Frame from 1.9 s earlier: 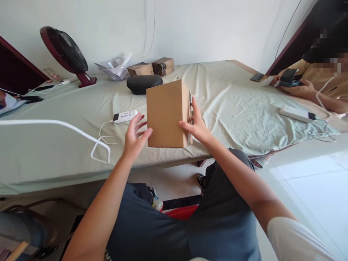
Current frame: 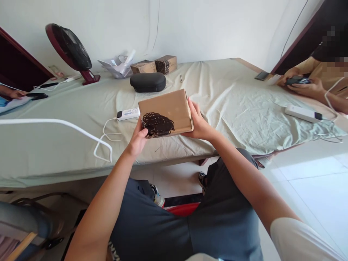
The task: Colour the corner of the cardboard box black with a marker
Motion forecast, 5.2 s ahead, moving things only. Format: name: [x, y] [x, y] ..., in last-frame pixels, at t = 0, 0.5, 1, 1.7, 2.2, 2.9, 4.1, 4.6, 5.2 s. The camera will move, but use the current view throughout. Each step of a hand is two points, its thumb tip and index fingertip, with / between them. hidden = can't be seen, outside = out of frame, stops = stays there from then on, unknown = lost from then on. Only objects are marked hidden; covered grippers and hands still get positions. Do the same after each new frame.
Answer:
cardboard box with blackened corner: [165, 114] [163, 117] [163, 117] [168, 121] [158, 112] [148, 109] [160, 114] [165, 116] [164, 115]
black marker pen: hidden hidden hidden hidden hidden [181, 124] [201, 100] [197, 109] [196, 111]
left hand: [147, 128]/[150, 111] [149, 130]/[147, 110] [150, 127]/[147, 109] [159, 132]/[152, 111] [148, 123]/[145, 109] [136, 116]/[139, 115] [165, 136]/[148, 109] [170, 139]/[162, 115] [170, 139]/[162, 114]
right hand: [178, 138]/[184, 97] [174, 138]/[183, 100] [173, 139]/[182, 101] [181, 122]/[182, 99] [181, 123]/[184, 101] [180, 111]/[182, 109] [182, 97]/[185, 97] [180, 106]/[184, 105] [180, 108]/[182, 107]

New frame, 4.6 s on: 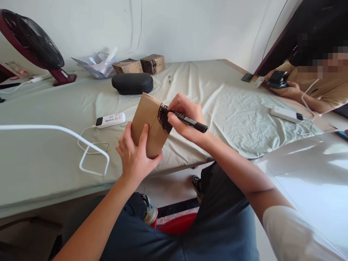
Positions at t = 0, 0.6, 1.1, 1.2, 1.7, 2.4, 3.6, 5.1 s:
cardboard box with blackened corner: [152, 125] [151, 124] [150, 124] [149, 124] [146, 124] [147, 124] [150, 129] [133, 124]
black marker pen: [188, 121] [186, 122] [188, 121] [188, 122] [187, 124] [192, 118] [196, 110] [168, 125]
left hand: [158, 150]/[147, 124] [159, 150]/[148, 123] [157, 150]/[145, 124] [156, 150]/[144, 124] [156, 149]/[141, 124] [151, 150]/[135, 124] [147, 157]/[130, 127] [136, 147]/[117, 120]
right hand: [168, 115]/[172, 115] [168, 118]/[170, 117] [171, 119]/[173, 119] [171, 120]/[173, 120] [170, 123]/[172, 121] [176, 117]/[180, 115] [179, 113]/[186, 114] [172, 128]/[172, 127]

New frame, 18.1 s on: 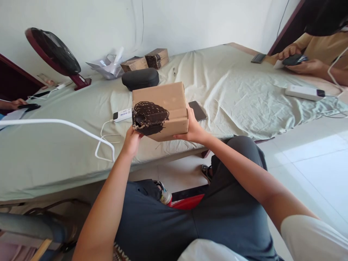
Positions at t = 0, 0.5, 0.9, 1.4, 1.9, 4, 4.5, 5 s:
cardboard box with blackened corner: [160, 111] [157, 118] [157, 119] [156, 119] [156, 118] [146, 111] stops
left hand: [141, 124]/[145, 122] [142, 131]/[146, 124] [141, 131]/[142, 124] [142, 130]/[143, 124] [141, 129]/[143, 122] [129, 125]/[131, 123] [129, 125]/[132, 121] [131, 124]/[132, 120]
right hand: [171, 140]/[181, 99] [171, 140]/[180, 102] [170, 141]/[179, 103] [169, 141]/[179, 103] [169, 138]/[175, 105] unknown

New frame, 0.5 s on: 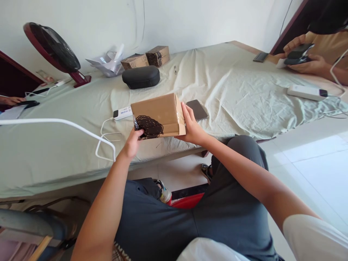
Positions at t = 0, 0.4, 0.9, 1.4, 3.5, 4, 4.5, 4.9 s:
cardboard box with blackened corner: [158, 116] [158, 117] [157, 117] [156, 116] [146, 110] [147, 110] stops
left hand: [142, 129]/[147, 123] [141, 130]/[143, 122] [142, 128]/[143, 122] [142, 127]/[143, 121] [130, 123]/[132, 122] [129, 123]/[132, 119] [131, 122]/[132, 118] [132, 121]/[135, 118]

